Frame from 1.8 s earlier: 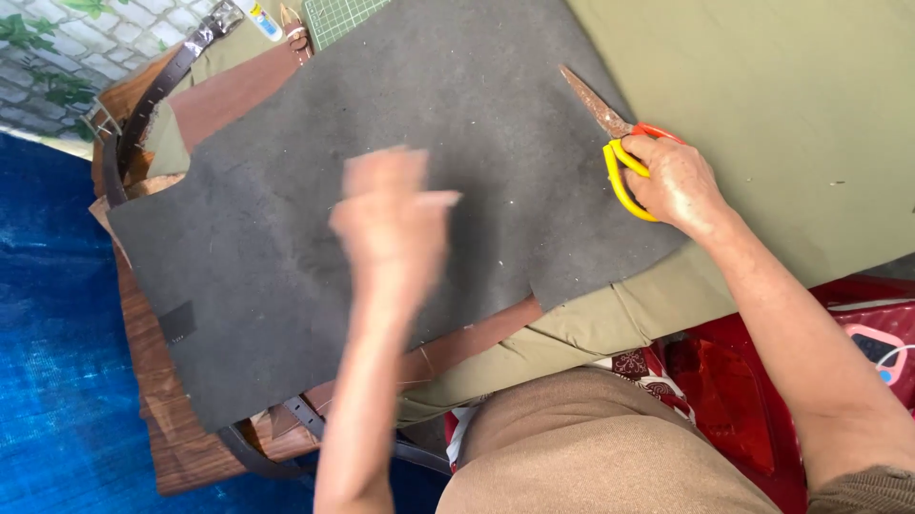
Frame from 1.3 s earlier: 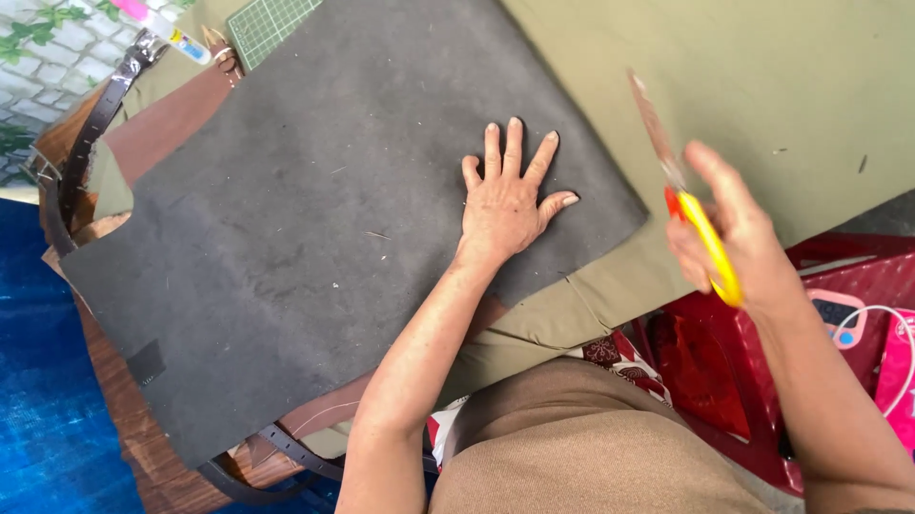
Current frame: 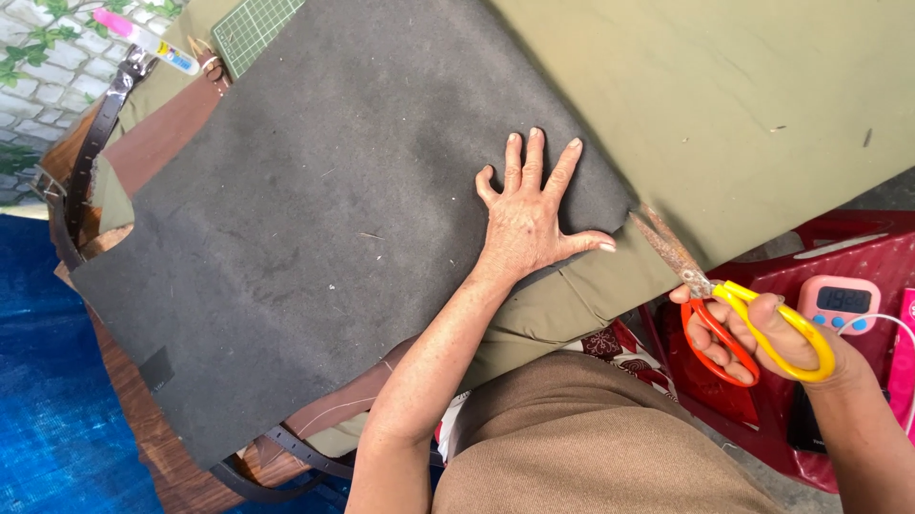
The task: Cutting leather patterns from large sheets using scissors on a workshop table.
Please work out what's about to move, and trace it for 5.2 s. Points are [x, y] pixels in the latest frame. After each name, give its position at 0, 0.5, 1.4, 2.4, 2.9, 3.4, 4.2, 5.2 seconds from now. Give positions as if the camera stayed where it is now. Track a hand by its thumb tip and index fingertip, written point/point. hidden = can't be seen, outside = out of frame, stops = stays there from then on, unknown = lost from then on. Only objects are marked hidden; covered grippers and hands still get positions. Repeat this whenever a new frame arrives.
scissors with yellow and red handles: [708, 288] [708, 290] [689, 261] [680, 269] [679, 272] [679, 272] [675, 265] [668, 252]
left hand: [614, 247]/[575, 144] [614, 245]/[574, 145] [617, 236]/[587, 176] [591, 249]/[590, 184] [592, 246]/[593, 185] stops
right hand: [767, 298]/[674, 310] [755, 295]/[679, 310] [744, 258]/[660, 268] [708, 272]/[647, 277] [698, 274]/[648, 276] [687, 276]/[650, 279] [684, 262]/[648, 275] [707, 240]/[642, 268]

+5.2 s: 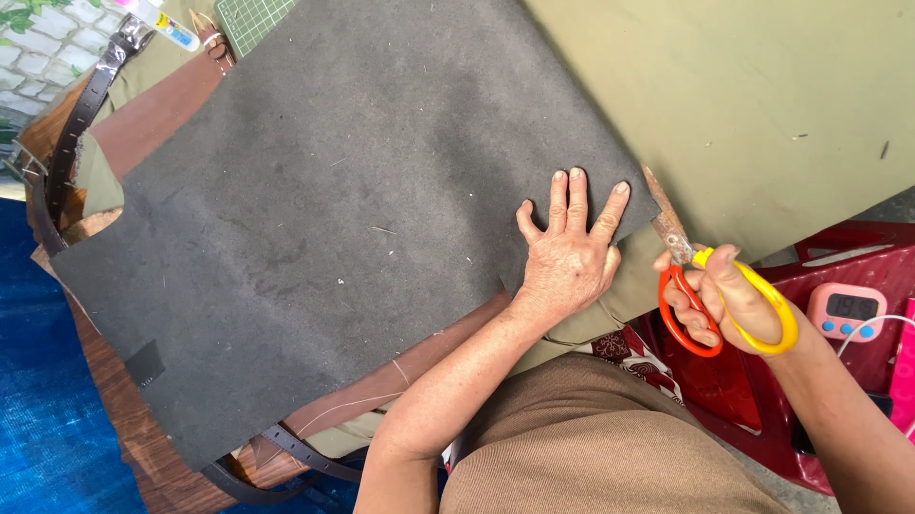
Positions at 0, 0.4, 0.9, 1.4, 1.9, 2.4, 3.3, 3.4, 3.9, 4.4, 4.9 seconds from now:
scissors with yellow and red handles: [688, 258] [684, 258] [681, 247] [674, 241] [672, 235] [668, 224] [667, 214] [665, 214] [659, 200] [658, 198] [652, 188]
right hand: [731, 247]/[658, 273] [694, 256]/[658, 272] [689, 240]/[655, 262] [700, 241]/[648, 256] [669, 240]/[649, 254] [675, 214]/[640, 241] [679, 201]/[667, 255] [669, 205]/[639, 236] [683, 193]/[654, 227] [658, 193]/[668, 238] [646, 179]/[659, 222]

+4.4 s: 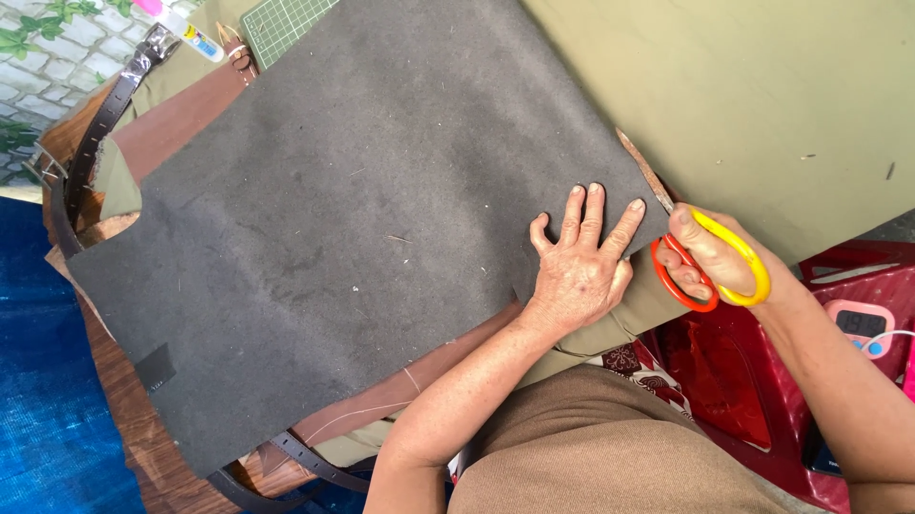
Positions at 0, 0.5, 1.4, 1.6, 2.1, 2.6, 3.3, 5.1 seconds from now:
scissors with yellow and red handles: [672, 213] [667, 202] [665, 193] [667, 197] [768, 215] [694, 153] [679, 132] hidden
large gray and brown leather sheet: [380, 213] [380, 213] [380, 213] [380, 213] [380, 213] [383, 221] [390, 228] [429, 185]
left hand: [619, 257]/[638, 206] [620, 257]/[638, 205] [620, 256]/[638, 204] [620, 259]/[637, 206] [625, 262]/[626, 210] [569, 336]/[570, 312] [476, 348]/[487, 330] [164, 361]/[143, 372]
right hand: [673, 207]/[682, 252] [661, 193]/[673, 236] [655, 193]/[676, 225] [686, 187]/[660, 226] [755, 251]/[737, 218] [661, 193]/[677, 155] [647, 171]/[666, 132] unknown

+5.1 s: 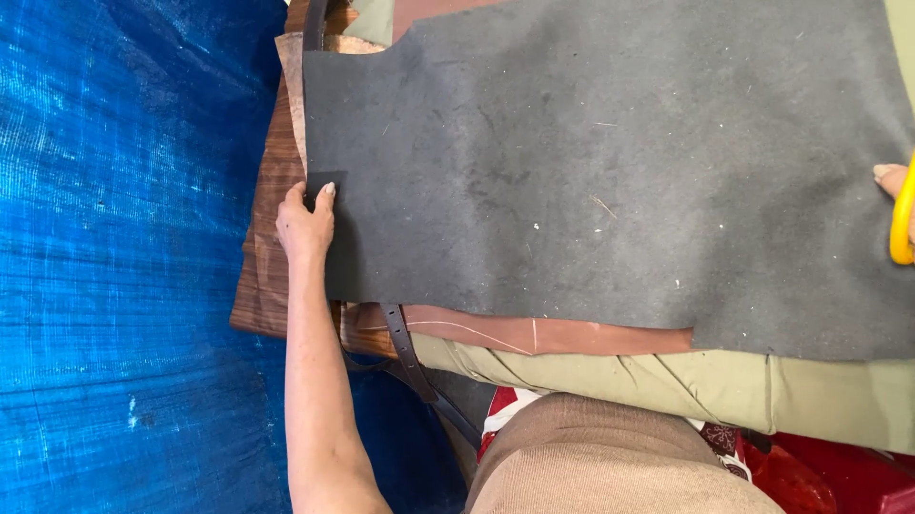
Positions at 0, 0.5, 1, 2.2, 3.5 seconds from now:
scissors with yellow and red handles: hidden hidden [907, 206] [891, 215] [876, 211]
left hand: [328, 188]/[303, 187] [343, 172]/[313, 158] [394, 43]/[385, 32] outside [367, 127]/[352, 126]

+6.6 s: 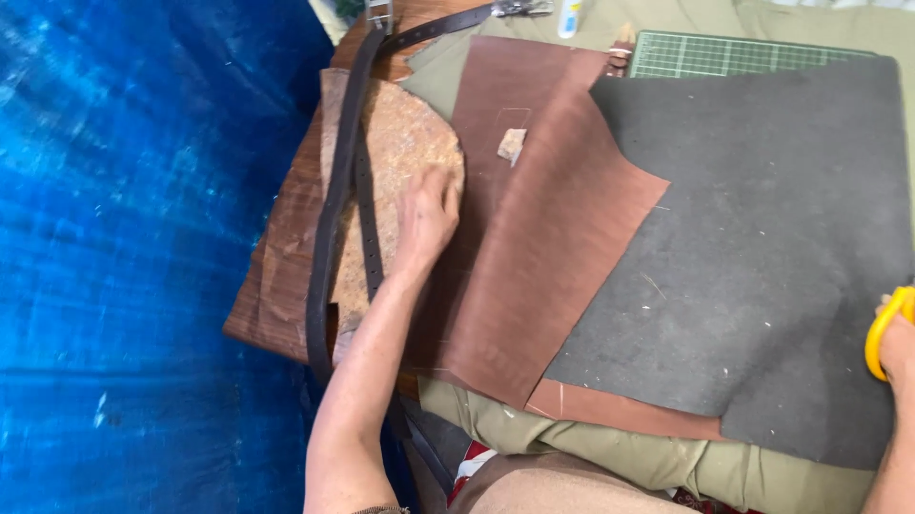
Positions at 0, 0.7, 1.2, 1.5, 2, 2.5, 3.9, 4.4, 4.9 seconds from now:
scissors with yellow and red handles: [901, 303] outside outside outside outside outside outside outside outside
large gray and brown leather sheet: [665, 257] [683, 268] [681, 267] [683, 267] [685, 266] [711, 263] [877, 244] [864, 300] [872, 310]
left hand: [449, 184]/[451, 173] [496, 109]/[451, 103] [494, 101]/[478, 96] [534, 134]/[505, 110] [539, 143]/[534, 136] [563, 115]/[554, 117] unknown
right hand: [881, 296]/[884, 284] [888, 249]/outside [896, 249]/outside [889, 251]/outside [897, 248]/outside outside outside [913, 421]/outside [911, 427]/outside

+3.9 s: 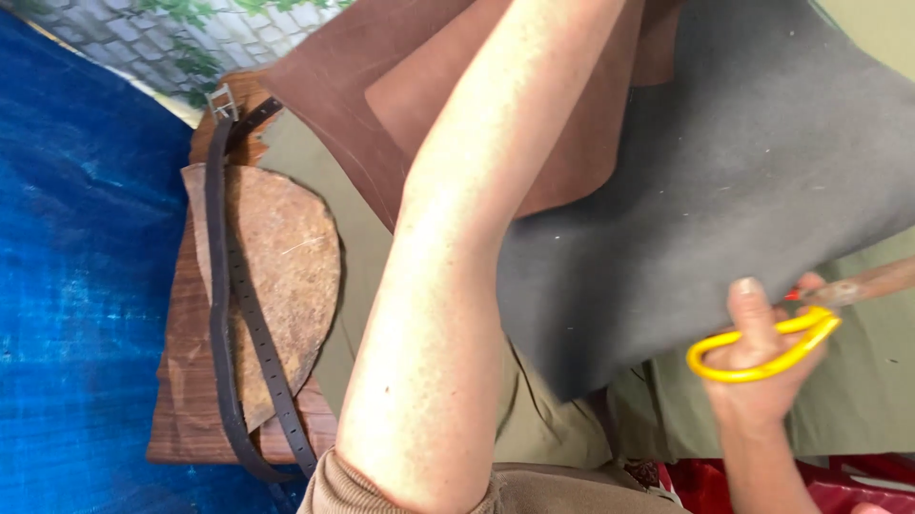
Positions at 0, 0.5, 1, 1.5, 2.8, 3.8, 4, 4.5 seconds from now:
scissors with yellow and red handles: [815, 306] [779, 325] [772, 333] [757, 326] [713, 348] [702, 349] [701, 348] [703, 358]
large gray and brown leather sheet: [636, 178] [659, 223] [670, 229] [644, 230] [586, 241] [584, 250] [586, 248] [586, 256]
right hand: [752, 286]/[793, 285] [715, 310]/[758, 311] [713, 316]/[746, 317] [711, 309]/[738, 315] [669, 331]/[694, 334] [652, 336]/[675, 348] [653, 334]/[675, 355] [655, 342]/[680, 358]

